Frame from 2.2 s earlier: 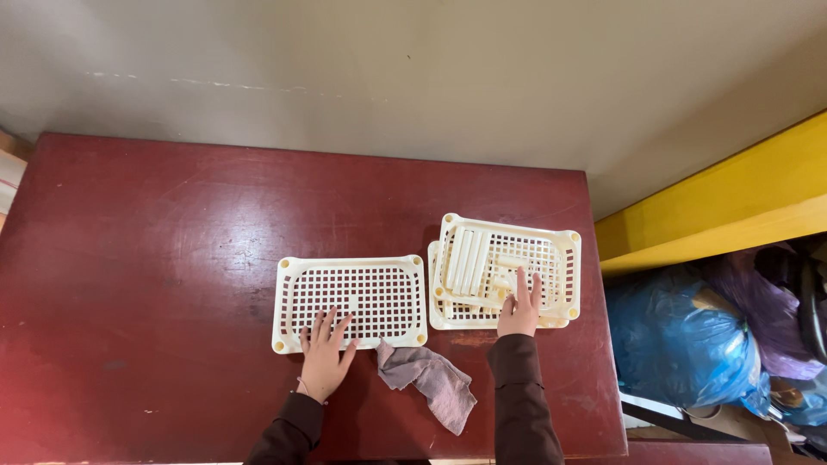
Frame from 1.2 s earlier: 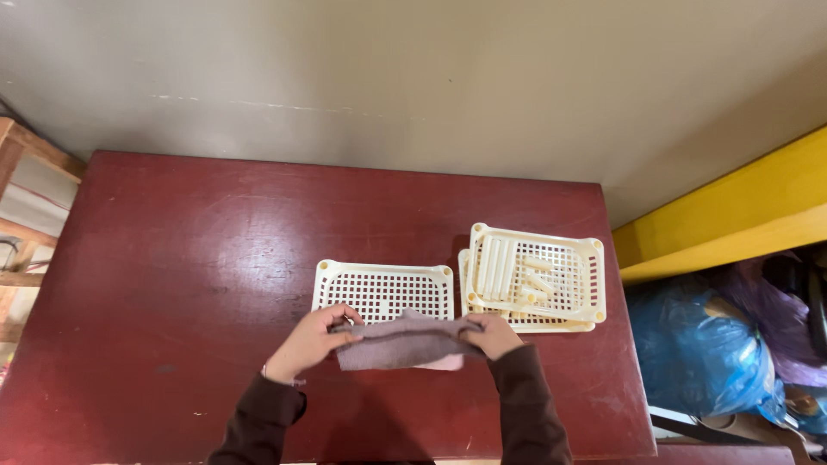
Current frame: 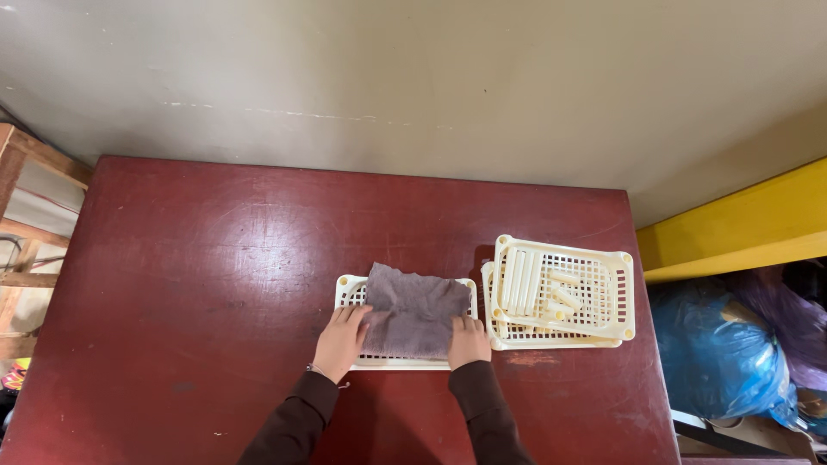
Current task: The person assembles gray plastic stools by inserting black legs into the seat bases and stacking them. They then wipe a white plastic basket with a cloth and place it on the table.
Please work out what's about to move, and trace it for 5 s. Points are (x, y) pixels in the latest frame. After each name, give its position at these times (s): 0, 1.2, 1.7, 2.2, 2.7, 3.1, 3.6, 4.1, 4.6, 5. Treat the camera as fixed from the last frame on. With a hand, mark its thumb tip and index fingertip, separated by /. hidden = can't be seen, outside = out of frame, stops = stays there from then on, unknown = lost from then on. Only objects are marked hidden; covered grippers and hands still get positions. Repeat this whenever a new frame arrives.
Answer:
gray-purple cloth: (412, 313) (414, 311) (409, 314) (400, 330) (400, 328) (405, 316) (407, 317) (404, 316) (385, 314) (388, 312)
left hand: (367, 325)/(367, 310) (385, 343)/(384, 326) (370, 356)/(374, 342) (367, 348)/(365, 338) (365, 320)/(372, 299) (357, 322)/(367, 311) (392, 351)/(397, 324) (416, 365)/(417, 330) (404, 371)/(392, 333) (395, 370)/(393, 344)
right hand: (455, 335)/(455, 317) (435, 353)/(433, 342) (427, 366)/(423, 346) (429, 362)/(427, 347) (441, 326)/(428, 299) (450, 321)/(446, 315) (448, 325)/(465, 306) (442, 323)/(461, 302) (396, 336)/(404, 303) (408, 339)/(403, 309)

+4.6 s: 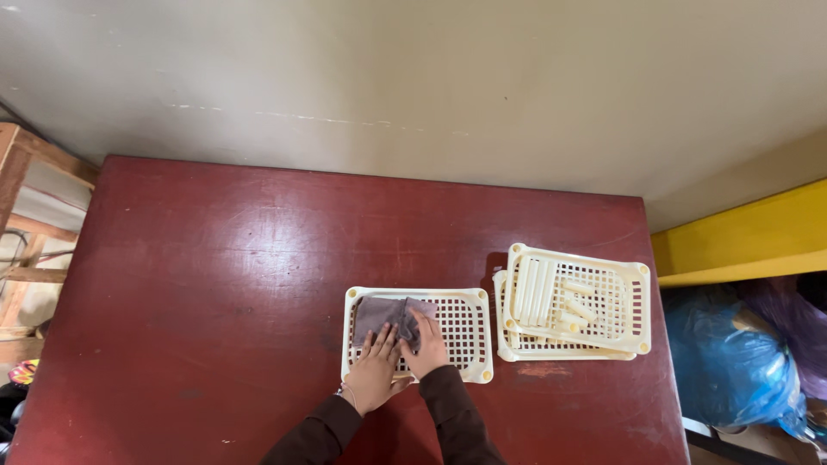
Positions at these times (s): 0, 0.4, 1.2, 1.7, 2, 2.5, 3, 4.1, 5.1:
gray-purple cloth: (393, 320) (396, 318) (402, 324) (407, 333) (407, 327) (379, 350) (415, 344) (462, 335) (382, 323)
left hand: (411, 379)/(400, 340) (402, 379)/(400, 351) (395, 370)/(397, 339) (370, 356)/(373, 333) (352, 345)/(341, 310) stops
right hand: (404, 343)/(412, 309) (415, 346)/(411, 314) (425, 335)/(443, 318) (389, 356)/(393, 329) (407, 348)/(400, 328) (382, 369)/(375, 359) (414, 369)/(401, 349) (457, 354)/(450, 333) (382, 347)/(373, 322)

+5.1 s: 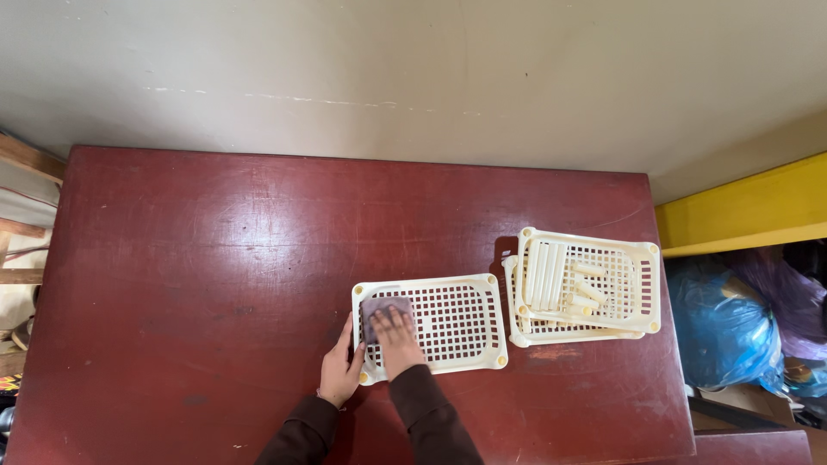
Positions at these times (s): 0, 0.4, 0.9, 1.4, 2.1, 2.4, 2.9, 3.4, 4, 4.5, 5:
gray-purple cloth: (386, 316) (459, 301) (465, 298) (419, 312) (434, 327) (442, 327) (469, 328) (451, 335) (454, 333) (430, 333) (393, 337)
left hand: (362, 344)/(350, 312) (366, 345)/(354, 313) (362, 344)/(351, 312) (359, 344)/(347, 312) (359, 345)/(348, 314) (363, 346)/(351, 315) (361, 345)/(350, 314) (363, 345)/(350, 315) (362, 343)/(358, 331) stops
right hand: (388, 341)/(377, 316) (436, 321)/(450, 296) (460, 320)/(457, 292) (424, 337)/(413, 310) (441, 353)/(427, 325) (427, 354)/(432, 333) (461, 349)/(461, 323) (455, 361)/(447, 332) (455, 357)/(446, 329) (439, 354)/(422, 333) (407, 365)/(387, 336)

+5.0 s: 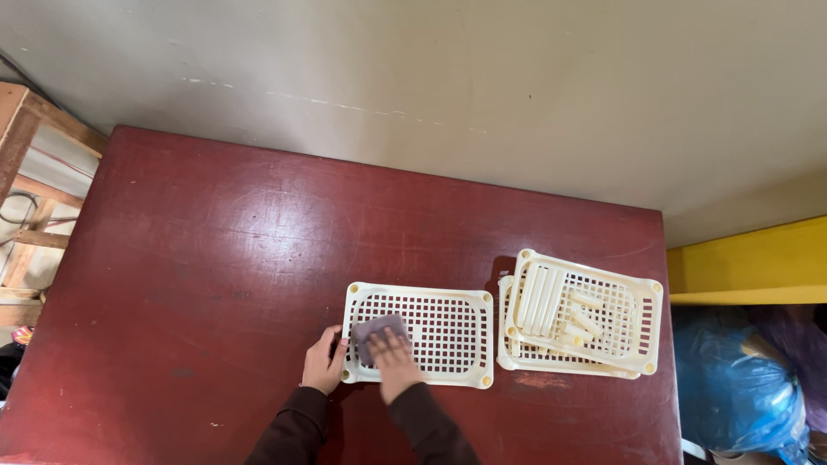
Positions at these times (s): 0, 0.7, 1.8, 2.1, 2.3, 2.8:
gray-purple cloth: (380, 338) (409, 346) (403, 344) (449, 338) (432, 337) (461, 335)
right hand: (390, 368)/(374, 337) (410, 377)/(400, 347) (400, 377)/(392, 347) (450, 365)/(438, 337) (425, 367)/(421, 334) (462, 361)/(450, 331)

